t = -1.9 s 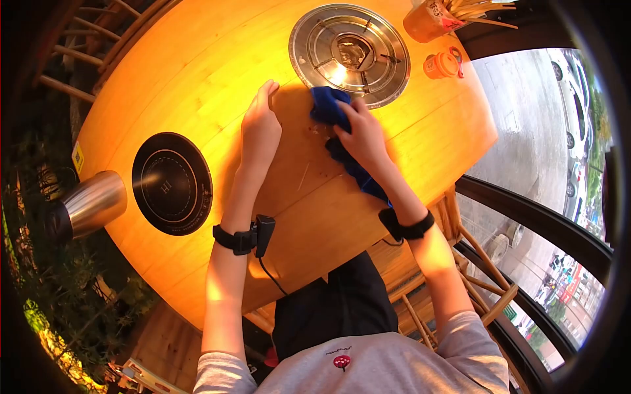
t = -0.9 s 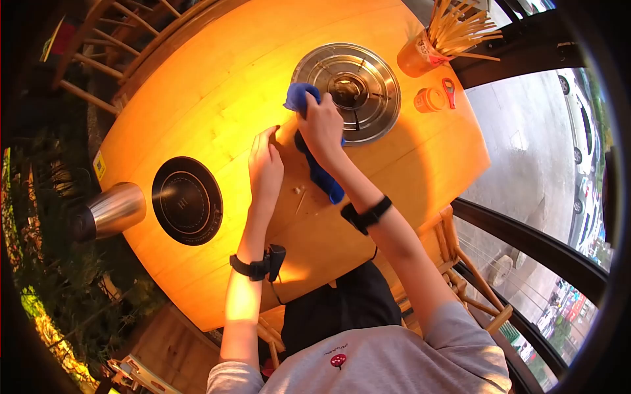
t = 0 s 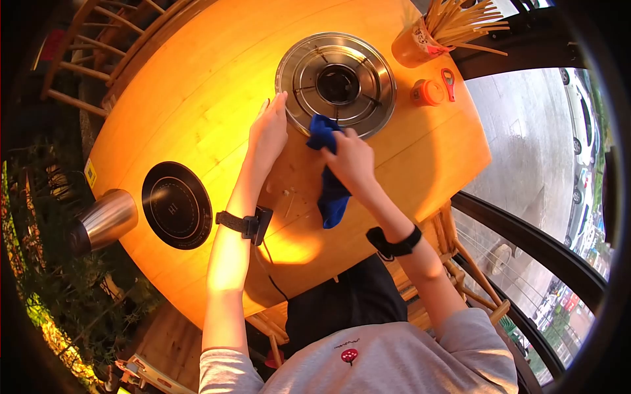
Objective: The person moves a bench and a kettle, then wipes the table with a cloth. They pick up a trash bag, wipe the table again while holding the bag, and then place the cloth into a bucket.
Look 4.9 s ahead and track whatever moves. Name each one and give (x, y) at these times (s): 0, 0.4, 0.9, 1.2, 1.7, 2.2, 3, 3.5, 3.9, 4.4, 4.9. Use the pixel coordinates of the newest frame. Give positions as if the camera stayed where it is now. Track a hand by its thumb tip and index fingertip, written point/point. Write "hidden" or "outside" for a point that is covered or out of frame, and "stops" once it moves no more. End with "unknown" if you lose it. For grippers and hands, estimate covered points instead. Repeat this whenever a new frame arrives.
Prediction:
blue cleaning cloth: (330, 167) (317, 166) (365, 187) (327, 170) (327, 172) (334, 181) (313, 198) (256, 226) (264, 139) (240, 230) (243, 170)
left hand: (276, 117)/(283, 94) (274, 120)/(284, 94) (274, 120)/(284, 95) (274, 122)/(284, 96) (276, 120)/(284, 95) (270, 124)/(280, 99) (240, 248)/(246, 225) (205, 299)/(205, 288) (191, 298)/(188, 286) (201, 283)/(199, 267) (194, 297)/(194, 284)
right hand: (322, 150)/(334, 141) (311, 154)/(320, 138) (366, 178)/(371, 158) (323, 167)/(325, 145) (313, 152)/(320, 139) (325, 165)/(324, 151) (321, 187)/(306, 170) (240, 227)/(219, 218) (262, 118)/(252, 92) (239, 226)/(213, 224) (265, 190)/(248, 160)

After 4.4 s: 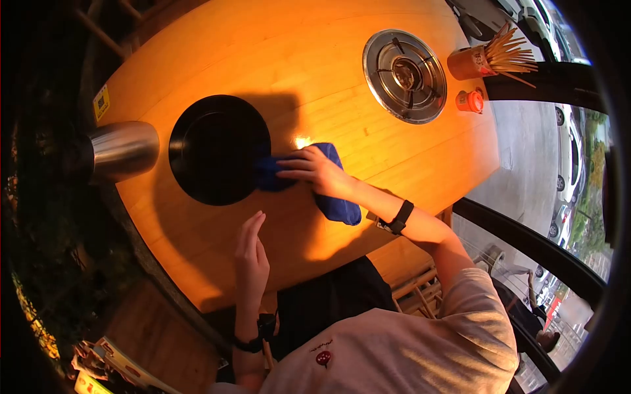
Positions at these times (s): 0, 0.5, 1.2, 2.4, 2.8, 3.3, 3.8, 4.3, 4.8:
blue cleaning cloth: (314, 180) (368, 107) (358, 48) (300, 137) (273, 190) (372, 170) (314, 207) (393, 190) (310, 228)
left hand: (256, 238)/(262, 216) (239, 258)/(246, 239) (234, 247)/(241, 226) (220, 280)/(226, 267) (213, 289)/(216, 275) (236, 284)/(216, 252) (236, 280)/(213, 249) (211, 369)/(211, 375) (191, 362)/outside
right hand: (308, 178)/(283, 168) (383, 132)/(383, 98) (361, 71)/(362, 41) (304, 148)/(297, 131) (283, 190)/(270, 174) (368, 182)/(378, 160) (325, 215)/(330, 192) (394, 195)/(404, 181) (306, 237)/(321, 223)

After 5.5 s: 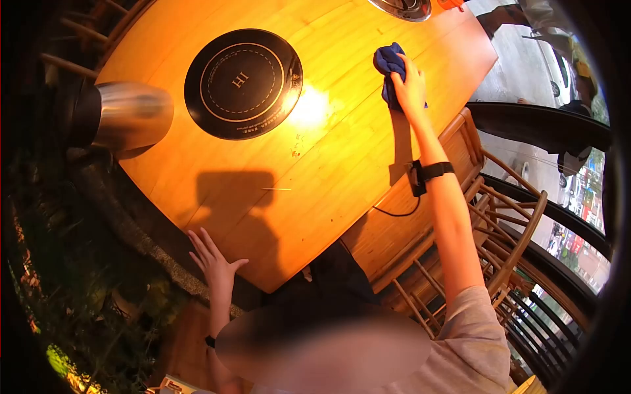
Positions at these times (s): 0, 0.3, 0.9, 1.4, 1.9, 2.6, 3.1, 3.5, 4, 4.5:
blue cleaning cloth: (392, 71) (316, 114) (303, 74) (314, 135) (249, 224) (265, 224) (216, 227) (225, 225) (252, 201) (178, 250)
trash bin lined with black bag: hidden hidden hidden hidden (183, 201) (183, 201) (183, 201) (206, 175) (188, 217) (187, 243)
left hand: (244, 261)/(200, 229) (245, 258)/(200, 226) (244, 258)/(199, 226) (245, 258)/(200, 232) (231, 269)/(193, 249) (191, 266)/(183, 244) (178, 219)/(174, 219) (191, 202)/(187, 199) (168, 242)/(162, 234) (169, 270)/(156, 260)
right hand: (392, 74)/(395, 55) (314, 136)/(310, 110) (304, 92)/(295, 69) (327, 146)/(311, 126) (267, 227)/(249, 215) (267, 230)/(271, 216) (219, 232)/(218, 217) (224, 229)/(231, 214) (258, 210)/(253, 190) (191, 256)/(173, 240)

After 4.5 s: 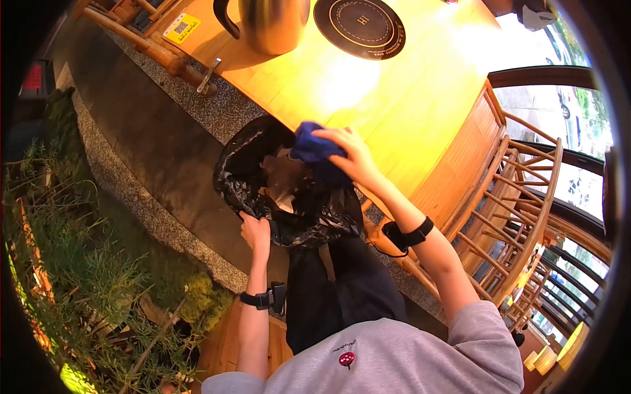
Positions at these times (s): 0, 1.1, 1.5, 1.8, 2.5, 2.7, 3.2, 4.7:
blue cleaning cloth: (319, 150) (358, 161) (307, 174) (310, 188) (402, 153) (458, 116) (459, 84) (352, 45)
trash bin lined with black bag: (286, 183) (283, 188) (279, 187) (280, 186) (292, 194) (290, 198) (290, 203) (255, 159)
left hand: (259, 219)/(237, 212) (264, 221)/(244, 219) (265, 223)/(250, 222) (261, 227)/(242, 221) (260, 222)/(243, 211) (260, 222)/(244, 208) (270, 230)/(251, 223) (241, 194)/(220, 192)
right hand: (333, 158)/(320, 134) (359, 158)/(366, 140) (312, 178)/(313, 157) (316, 193)/(319, 165) (396, 160)/(409, 138) (455, 125)/(471, 103) (456, 94)/(464, 78) (354, 57)/(352, 35)

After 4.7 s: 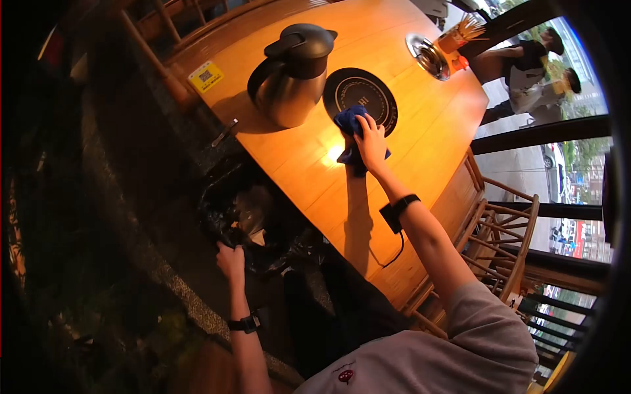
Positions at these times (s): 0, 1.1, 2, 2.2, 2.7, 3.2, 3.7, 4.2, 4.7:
blue cleaning cloth: (355, 128) (263, 218) (239, 279) (273, 320) (327, 372) (298, 377) (289, 382) (312, 390) (302, 392)
trash bin lined with black bag: (254, 217) (236, 217) (264, 322) (284, 339) (334, 377) (331, 380) (317, 383) stops
left hand: (238, 246)/(218, 241) (215, 244)/(201, 235) (293, 342)/(289, 346) (317, 351)/(314, 355) (357, 362)/(359, 359) (345, 365)/(348, 364) (324, 372)/(328, 369) (318, 375)/(321, 366) (337, 364)/(336, 362)
right hand: (354, 139)/(356, 119) (267, 214)/(268, 197) (228, 279)/(223, 274) (263, 327)/(260, 321) (325, 380)/(321, 370) (297, 382)/(297, 376) (290, 387)/(288, 380) outside/(309, 390) outside/(302, 390)

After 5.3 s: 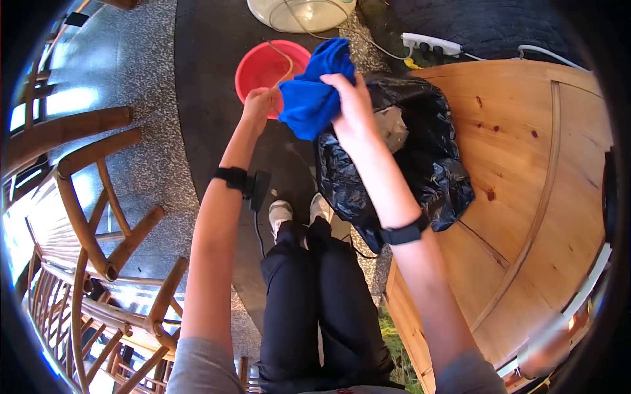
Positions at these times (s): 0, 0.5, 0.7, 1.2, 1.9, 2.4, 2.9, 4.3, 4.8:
blue cleaning cloth: (315, 91) (279, 71) (283, 70) (281, 132) (336, 237) (380, 219) (386, 167) (376, 158) (376, 158)
trash bin lined with black bag: (399, 153) (399, 153) (399, 153) (399, 153) (408, 154) (401, 104) (411, 79) (405, 80) (400, 69)
red plastic bucket: (271, 77) (278, 78) (278, 78) (275, 148) (345, 250) (390, 230) (395, 177) (384, 165) (384, 165)
left hand: (274, 88)/(277, 93) (254, 68)/(259, 70) (262, 70)/(269, 68) (268, 172)/(275, 155) (361, 166)/(341, 149) (344, 100)/(330, 90) (366, 70)/(344, 32) (366, 127)/(348, 92) (295, 251)/(291, 233)
right hand: (324, 74)/(335, 67) (274, 73)/(286, 69) (271, 69)/(268, 75) (260, 142)/(251, 153) (336, 277)/(335, 278) (391, 249)/(393, 255) (405, 187)/(408, 195) (462, 120)/(438, 114) (398, 195)/(394, 193)

